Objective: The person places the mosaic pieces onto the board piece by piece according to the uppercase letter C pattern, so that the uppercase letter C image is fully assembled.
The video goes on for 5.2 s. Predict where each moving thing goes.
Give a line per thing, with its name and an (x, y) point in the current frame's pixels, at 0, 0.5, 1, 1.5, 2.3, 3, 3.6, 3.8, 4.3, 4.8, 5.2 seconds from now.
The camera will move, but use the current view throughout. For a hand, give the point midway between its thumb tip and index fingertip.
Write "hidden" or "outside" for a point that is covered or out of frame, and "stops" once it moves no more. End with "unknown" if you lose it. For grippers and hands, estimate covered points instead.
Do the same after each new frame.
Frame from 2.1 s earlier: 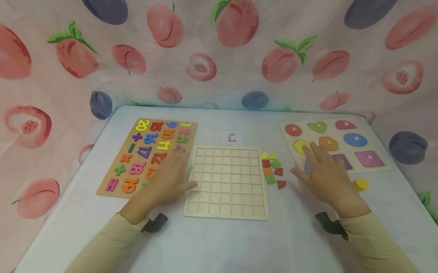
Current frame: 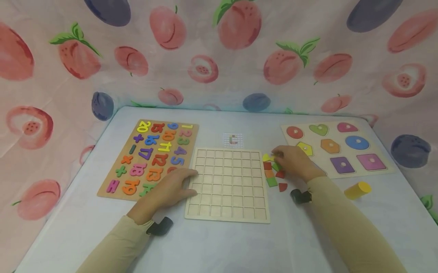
yellow quarter-circle mosaic piece: (272, 158) (273, 157) (276, 156) (276, 154) (263, 154) (243, 158) (236, 160) stops
right hand: (275, 156) (275, 155) (274, 154) (275, 154) (259, 155) (242, 156) (237, 157) (237, 157) stops

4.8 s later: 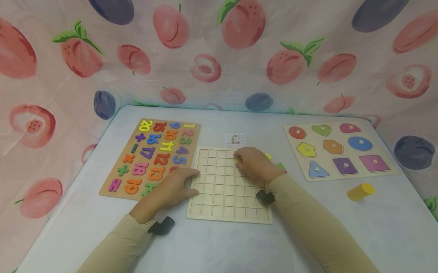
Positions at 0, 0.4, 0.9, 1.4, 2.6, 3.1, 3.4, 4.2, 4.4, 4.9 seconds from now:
right hand: (236, 158) (236, 159) (242, 160) (259, 160) (275, 164) stops

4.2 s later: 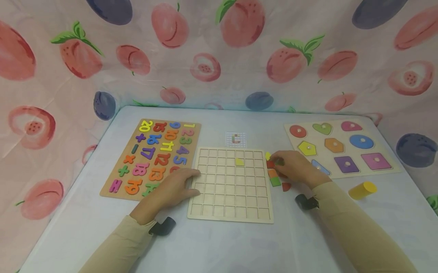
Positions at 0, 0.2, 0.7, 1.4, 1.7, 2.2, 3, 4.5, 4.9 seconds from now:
red square mosaic piece: (270, 165) (270, 164) (270, 164) (268, 163) (262, 162) (250, 161) (235, 160) (231, 161) (231, 161)
right hand: (274, 164) (273, 164) (274, 163) (271, 161) (266, 160) (253, 160) (238, 158) stops

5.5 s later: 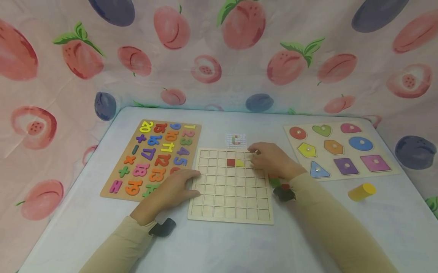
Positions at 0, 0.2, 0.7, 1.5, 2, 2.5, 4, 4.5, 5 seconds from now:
yellow quarter-circle mosaic piece: (269, 157) (269, 157) (269, 157) (268, 157) (269, 158) (270, 157) (243, 158) (231, 158) (223, 161)
right hand: (251, 155) (261, 154) (272, 156) (268, 156) (271, 156) (272, 155) (244, 155) (233, 156) (224, 158)

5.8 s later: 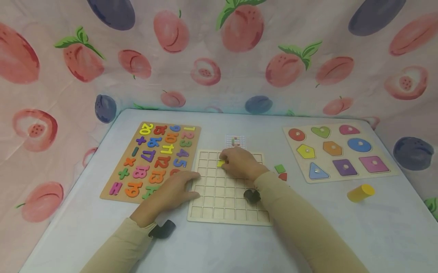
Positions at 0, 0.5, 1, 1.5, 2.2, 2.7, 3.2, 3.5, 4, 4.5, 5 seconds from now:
right hand: (223, 162) (223, 162) (223, 162) (233, 161) (259, 163) (274, 168) (283, 172) (284, 173) (281, 170) (278, 166) (276, 165)

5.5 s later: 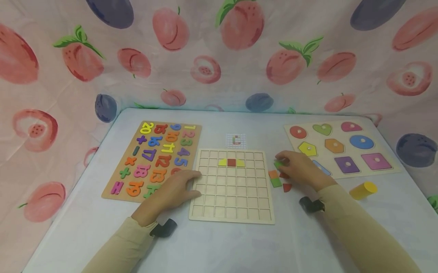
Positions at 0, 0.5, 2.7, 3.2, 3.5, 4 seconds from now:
green square mosaic piece: (278, 165) (278, 164) (234, 165) (228, 168) (226, 169) (225, 171)
right hand: (278, 163) (278, 163) (233, 165) (227, 166) stops

